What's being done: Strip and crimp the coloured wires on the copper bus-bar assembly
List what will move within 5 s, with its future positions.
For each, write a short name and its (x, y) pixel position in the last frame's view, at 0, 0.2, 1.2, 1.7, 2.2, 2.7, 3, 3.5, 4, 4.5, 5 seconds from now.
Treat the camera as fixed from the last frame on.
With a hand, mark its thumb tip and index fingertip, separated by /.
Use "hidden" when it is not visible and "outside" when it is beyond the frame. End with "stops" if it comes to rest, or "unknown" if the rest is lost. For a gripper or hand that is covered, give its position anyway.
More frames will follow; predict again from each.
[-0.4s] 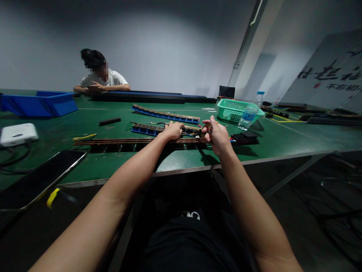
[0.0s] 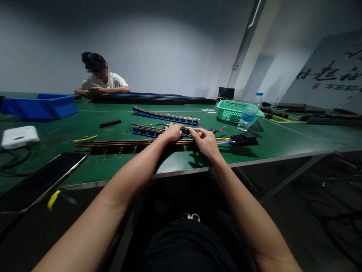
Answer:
yellow-handled pliers: (196, 134) (194, 136) (232, 137) (225, 135) (233, 140) (240, 155) (231, 148) (221, 152) (231, 151) (225, 156) (201, 143)
right hand: (190, 129)/(190, 134) (187, 135)/(187, 138) (244, 123)/(233, 128) (218, 130)/(217, 133) (244, 134)/(237, 133) (255, 144)/(243, 143) (225, 144)/(222, 142) (214, 153)/(215, 149) (232, 132)/(231, 145) (213, 153)/(216, 155) (211, 133)/(196, 136)

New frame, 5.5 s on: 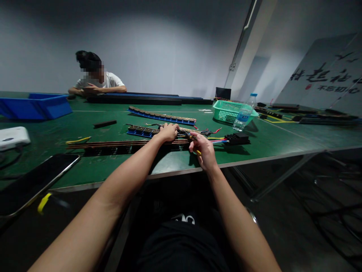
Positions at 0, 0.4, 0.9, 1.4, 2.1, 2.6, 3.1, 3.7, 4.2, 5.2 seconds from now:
yellow-handled pliers: (193, 143) (187, 143) (201, 138) (196, 138) (190, 139) (224, 133) (225, 132) (209, 138) (222, 137) (227, 147)
right hand: (196, 136)/(189, 133) (183, 147)/(180, 147) (201, 138)/(201, 134) (204, 130)/(197, 130) (185, 140)/(184, 137) (231, 128)/(229, 124) (231, 128)/(231, 125) (206, 136)/(206, 137) (216, 141)/(223, 128) (218, 153)/(225, 139)

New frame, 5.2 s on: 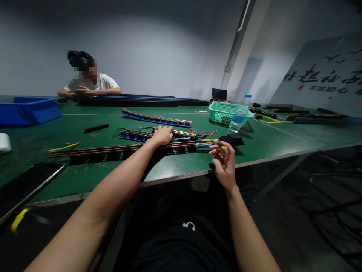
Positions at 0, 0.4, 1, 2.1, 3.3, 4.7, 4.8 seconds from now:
yellow-handled pliers: (222, 151) (209, 151) (219, 152) (195, 144) (196, 148) (189, 142) (188, 141)
right hand: (213, 157)/(220, 143) (209, 158)/(200, 150) (211, 143)/(215, 148) (200, 129)/(195, 133) (197, 142)/(197, 135) unknown

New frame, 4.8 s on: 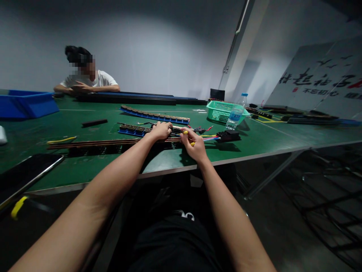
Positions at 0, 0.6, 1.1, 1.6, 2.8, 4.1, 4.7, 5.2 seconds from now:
yellow-handled pliers: (186, 135) (180, 141) (196, 134) (219, 136) (202, 134) (211, 147) (197, 147) (215, 149)
right hand: (182, 135)/(179, 130) (178, 142)/(172, 136) (194, 132)/(196, 122) (228, 131)/(226, 130) (200, 134)/(199, 125) (205, 147)/(210, 134) (199, 156)/(191, 143) (215, 134)/(214, 141)

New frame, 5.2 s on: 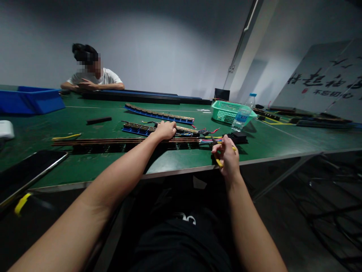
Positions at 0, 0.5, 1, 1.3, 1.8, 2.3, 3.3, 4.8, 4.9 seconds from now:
yellow-handled pliers: (222, 151) (212, 154) (193, 143) (190, 140) (184, 140) (181, 144) (198, 140) (192, 132) (194, 133)
right hand: (223, 135)/(221, 143) (202, 150)/(206, 150) (194, 139)/(190, 135) (197, 132)/(190, 130) (187, 138)/(181, 132) (178, 148)/(174, 139) (194, 139)/(194, 130) (189, 129)/(185, 124) (189, 130)/(186, 126)

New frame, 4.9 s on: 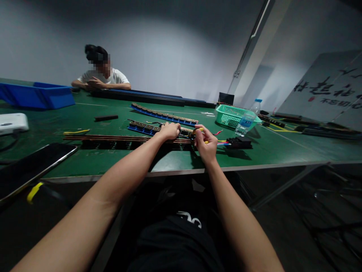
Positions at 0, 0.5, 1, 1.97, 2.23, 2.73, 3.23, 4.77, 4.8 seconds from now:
yellow-handled pliers: (199, 134) (202, 135) (225, 131) (234, 141) (242, 146) (215, 149) (221, 151) (228, 154) (229, 154)
right hand: (195, 131)/(191, 127) (201, 133)/(200, 122) (231, 125)/(228, 120) (236, 139)/(240, 130) (252, 141)/(253, 132) (212, 155)/(206, 144) (211, 152)/(216, 151) (221, 161)/(231, 149) (221, 161)/(231, 149)

